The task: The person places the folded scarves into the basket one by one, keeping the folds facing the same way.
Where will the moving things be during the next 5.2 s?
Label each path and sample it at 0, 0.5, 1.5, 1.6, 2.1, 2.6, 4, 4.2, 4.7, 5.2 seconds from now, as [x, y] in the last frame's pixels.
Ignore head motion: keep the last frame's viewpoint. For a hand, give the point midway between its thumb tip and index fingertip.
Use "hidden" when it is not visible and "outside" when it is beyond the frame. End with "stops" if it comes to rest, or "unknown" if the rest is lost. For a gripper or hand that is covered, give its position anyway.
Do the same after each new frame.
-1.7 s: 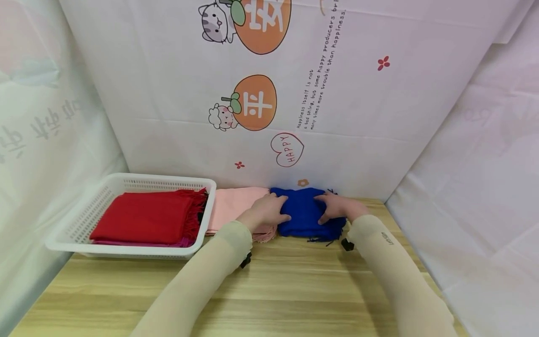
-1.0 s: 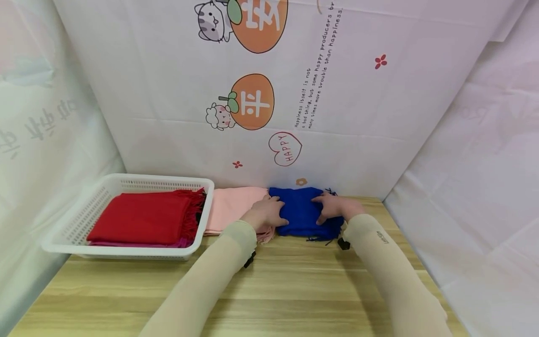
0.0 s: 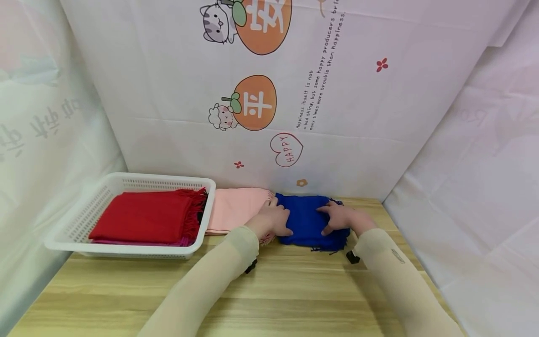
blue folded scarf: [308, 222] [311, 227] [312, 229] [312, 229] [312, 231] [313, 232] [313, 236] [312, 236] [311, 232] [308, 226]
right hand: [324, 221] [327, 229] [329, 233] [329, 233] [330, 234] [329, 234] [328, 235] [328, 234] [328, 228] [327, 222]

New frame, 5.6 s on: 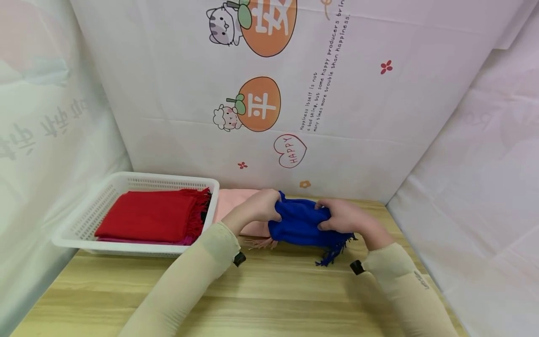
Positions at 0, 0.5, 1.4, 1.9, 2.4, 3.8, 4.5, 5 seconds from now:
blue folded scarf: [303, 223] [291, 220] [267, 217] [253, 213] [237, 212] [223, 212] [210, 213] [194, 213]
left hand: [284, 216] [273, 213] [251, 209] [236, 206] [219, 203] [208, 206] [196, 204] [181, 203]
right hand: [321, 219] [311, 216] [289, 212] [276, 208] [260, 205] [245, 207] [232, 208] [216, 208]

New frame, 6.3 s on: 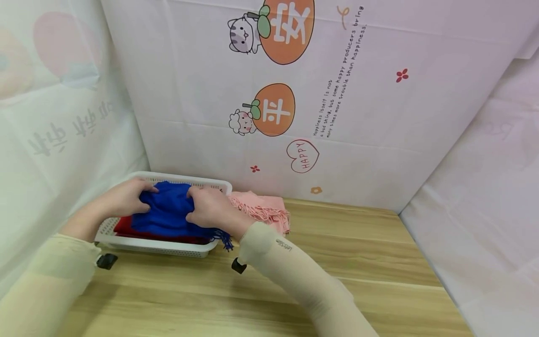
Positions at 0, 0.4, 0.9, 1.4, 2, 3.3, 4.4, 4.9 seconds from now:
blue folded scarf: [170, 210] [162, 208] [159, 206] [157, 206] [157, 208] [160, 211] stops
left hand: [157, 200] [149, 197] [146, 194] [145, 196] [142, 197] [139, 211] unknown
right hand: [192, 206] [185, 205] [180, 203] [179, 204] [179, 209] [184, 199] [202, 205] [198, 206]

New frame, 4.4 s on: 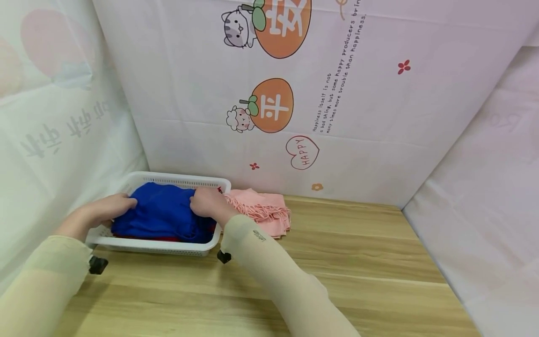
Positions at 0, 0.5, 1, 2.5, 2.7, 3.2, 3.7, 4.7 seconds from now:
right hand: [200, 204] [197, 205] [196, 199] [188, 228] [190, 229] [192, 225] [183, 227] [190, 226]

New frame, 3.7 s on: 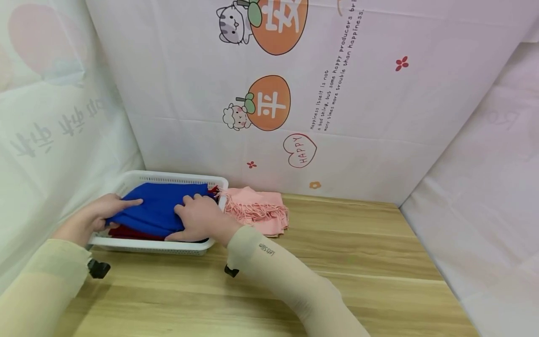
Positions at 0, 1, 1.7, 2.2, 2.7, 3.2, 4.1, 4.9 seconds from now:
left hand: [139, 201] [135, 204] [150, 197] [188, 203] [210, 202] [212, 202] [229, 199] [245, 204]
right hand: [179, 227] [187, 225] [194, 226] [217, 208] [231, 209] [233, 210] [271, 196] [291, 203]

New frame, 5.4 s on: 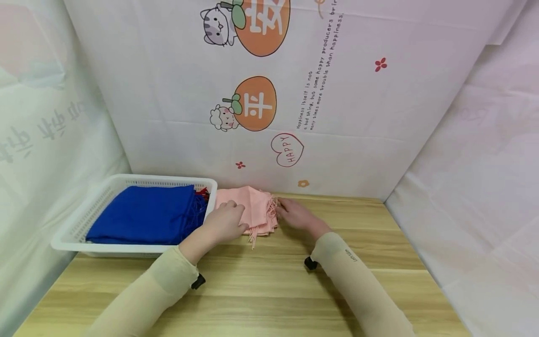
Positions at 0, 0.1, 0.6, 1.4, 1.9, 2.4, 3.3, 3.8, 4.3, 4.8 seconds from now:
pink folded scarf: [245, 210] [245, 210] [243, 211] [242, 211] [252, 217] [266, 223] [271, 229] stops
left hand: [251, 218] [252, 222] [250, 234] [251, 237] [252, 239] [253, 235] [252, 225] [252, 229] [255, 223] [255, 222]
right hand: [281, 201] [280, 202] [271, 202] [264, 207] [278, 211] [292, 217] [298, 225] [297, 224] [301, 220] [300, 219]

